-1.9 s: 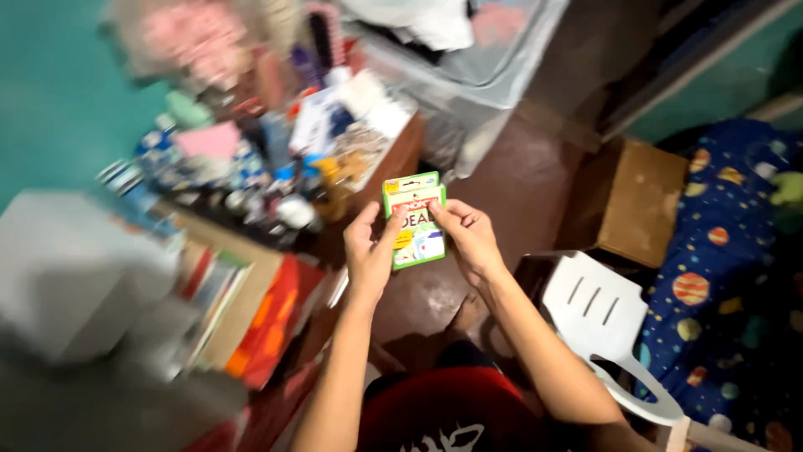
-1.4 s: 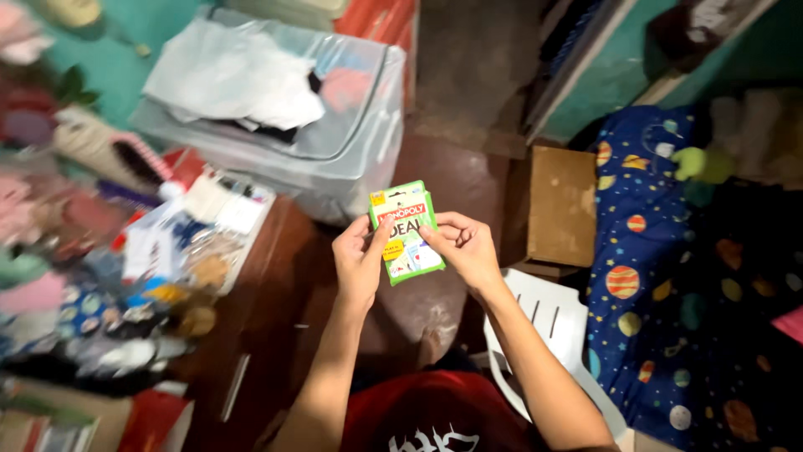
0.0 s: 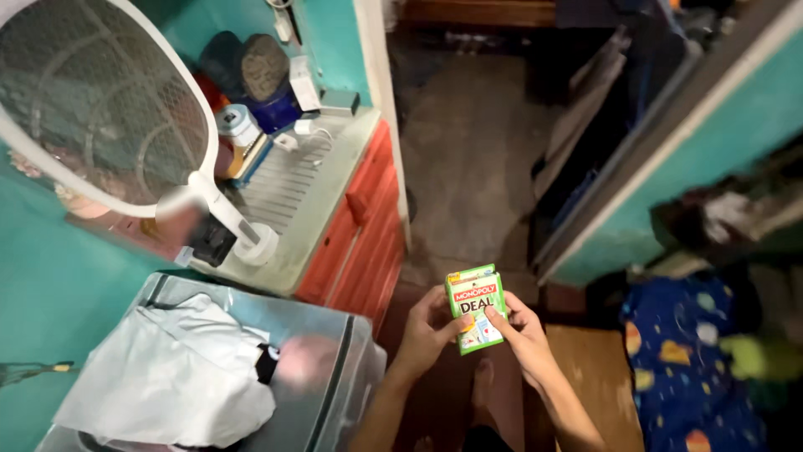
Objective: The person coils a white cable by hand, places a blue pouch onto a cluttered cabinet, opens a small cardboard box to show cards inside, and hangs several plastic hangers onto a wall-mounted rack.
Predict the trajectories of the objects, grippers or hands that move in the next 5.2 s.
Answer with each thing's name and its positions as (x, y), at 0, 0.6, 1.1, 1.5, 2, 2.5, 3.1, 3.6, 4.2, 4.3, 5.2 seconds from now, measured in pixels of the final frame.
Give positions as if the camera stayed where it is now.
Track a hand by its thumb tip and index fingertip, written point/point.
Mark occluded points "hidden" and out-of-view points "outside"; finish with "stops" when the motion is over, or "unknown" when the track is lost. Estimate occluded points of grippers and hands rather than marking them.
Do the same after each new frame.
green Monopoly Deal card box: (477, 310) (500, 184) (505, 114) (510, 81) (527, 76) (538, 27) outside outside outside outside (760, 5)
left hand: (471, 319)/(464, 293) (499, 198)/(490, 182) (487, 119)/(485, 110) (502, 64)/(502, 56) (525, 63)/(527, 51) (536, 11)/(539, 7) outside outside outside outside (766, 1)/(765, 8)
right hand: (490, 313)/(480, 300) (512, 186)/(506, 181) (512, 114)/(508, 114) (515, 93)/(515, 90) (528, 88)/(529, 85) (536, 36)/(537, 36) (573, 7)/(575, 7) outside outside outside (762, 3)/(760, 12)

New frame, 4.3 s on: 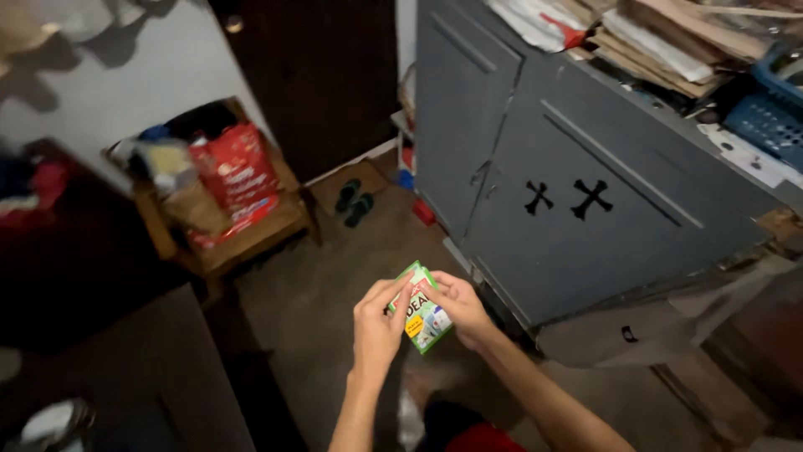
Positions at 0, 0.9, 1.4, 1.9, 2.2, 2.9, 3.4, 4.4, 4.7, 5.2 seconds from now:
green Monopoly Deal card box: (420, 309) (419, 190) (425, 203) (492, 210) (612, 195) (726, 114) (725, 115) (731, 89) stops
left hand: (408, 288)/(409, 272) (410, 176)/(413, 175) (411, 187)/(420, 185) (472, 190)/(491, 173) (554, 182)/(575, 173) (678, 114)/(685, 105) (654, 118)/(663, 119) (701, 75)/(715, 63) (713, 77)/(720, 75) (729, 71)/(720, 69)
right hand: (425, 286)/(416, 279) (432, 174)/(432, 176) (435, 187)/(436, 189) (482, 207)/(496, 209) (592, 186)/(618, 195) (713, 103)/(732, 108) (700, 102)/(705, 112) (706, 90)/(723, 89) (711, 88)/(732, 86) (716, 96)/(734, 91)

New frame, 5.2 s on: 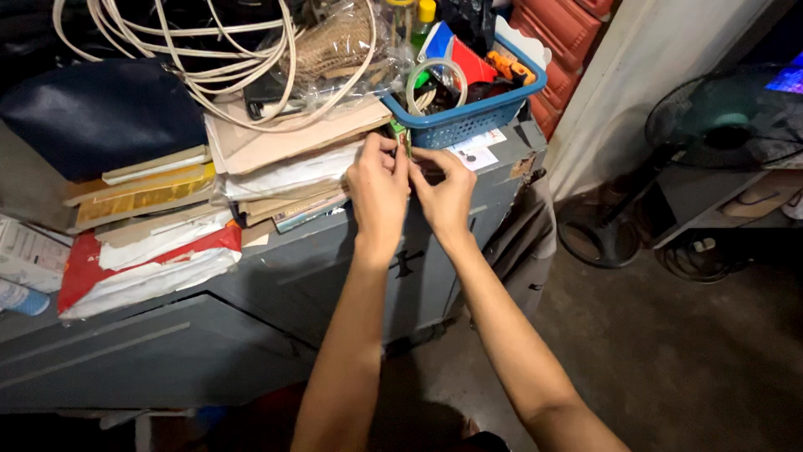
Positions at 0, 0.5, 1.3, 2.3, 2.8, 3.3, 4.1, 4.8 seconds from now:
left hand: (402, 146)/(395, 151) (424, 220)/(418, 220) (369, 364)/(374, 361) outside outside outside outside outside
right hand: (410, 162)/(414, 148) (430, 199)/(430, 188) (422, 341)/(416, 357) outside outside outside outside outside

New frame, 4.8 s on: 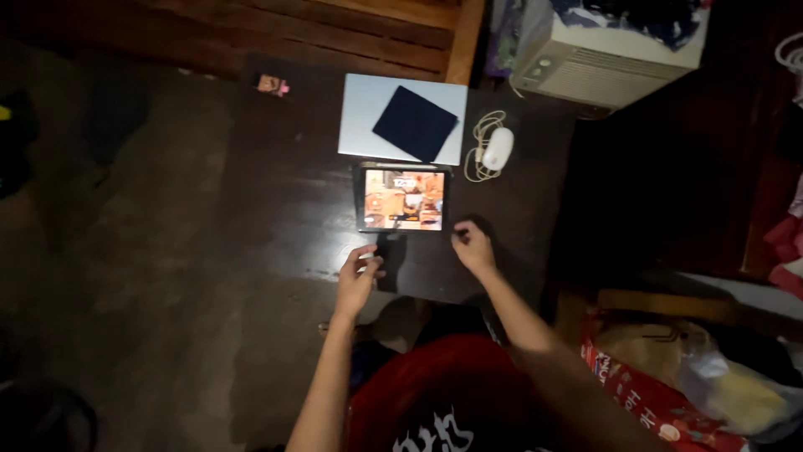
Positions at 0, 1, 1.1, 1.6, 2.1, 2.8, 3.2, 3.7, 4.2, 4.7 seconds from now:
left hand: (377, 260)/(374, 247) (368, 321)/(373, 310) (345, 318)/(351, 306) (307, 222)/(310, 216) (387, 127)/(390, 123) outside outside outside outside outside
right hand: (453, 235)/(459, 224) (442, 305)/(433, 301) (424, 296)/(416, 296) (383, 193)/(385, 212) (445, 93)/(439, 95) outside outside outside outside outside

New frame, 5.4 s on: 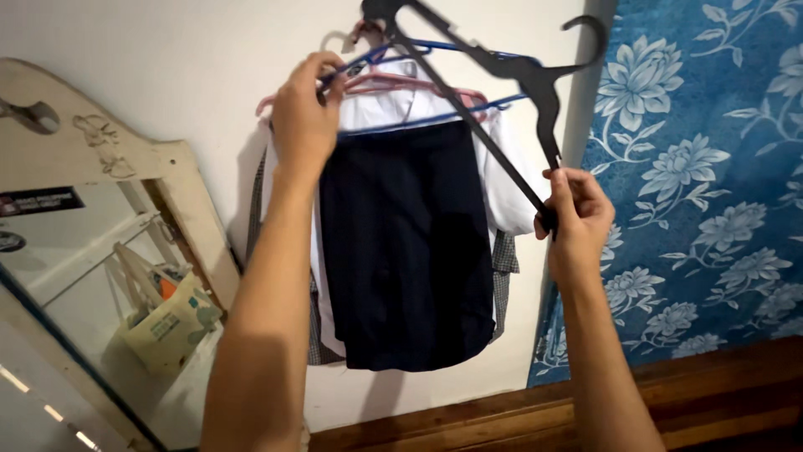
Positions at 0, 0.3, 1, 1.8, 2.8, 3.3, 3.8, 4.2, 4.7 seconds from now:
blue plastic hanger: (420, 85) (511, 158) outside hidden hidden hidden hidden hidden hidden
black plastic hanger: (489, 100) (724, 166) outside hidden hidden hidden hidden hidden hidden
left hand: (342, 79)/(334, 65) (432, 194)/(433, 179) outside unknown
right hand: (559, 176)/(548, 179) (682, 262)/(687, 258) outside unknown

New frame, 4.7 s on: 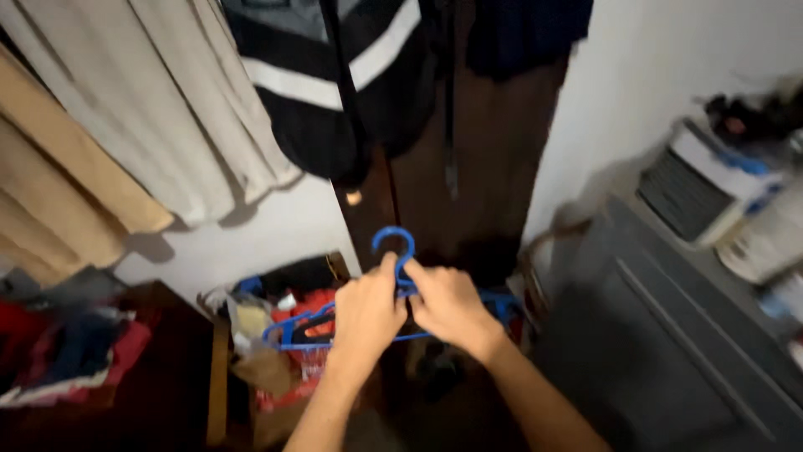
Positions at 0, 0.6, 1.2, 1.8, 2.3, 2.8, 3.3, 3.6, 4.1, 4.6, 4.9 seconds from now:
blue plastic hanger: (395, 316) (316, 65) outside outside (365, 97) (354, 227) (329, 300) (340, 329) (326, 410) outside outside
black plastic hanger: (399, 311) (319, 52) outside outside (370, 91) (353, 224) (327, 296) (337, 328) (323, 409) outside outside
black plastic hanger: hidden hidden outside outside (422, 25) (370, 239) (322, 283) (337, 327) (322, 405) outside outside
left hand: (397, 294)/(394, 261) (317, 44)/(313, 27) outside outside (349, 84)/(338, 64) (340, 227)/(320, 216) (305, 300)/(298, 301) (326, 359)/(318, 369) (339, 440)/outside outside outside
right hand: (417, 294)/(406, 270) (343, 45)/(332, 12) outside outside (422, 48)/(424, 50) (381, 251)/(379, 245) (338, 300)/(328, 300) (339, 327)/(336, 330) (306, 393)/(336, 396) outside outside

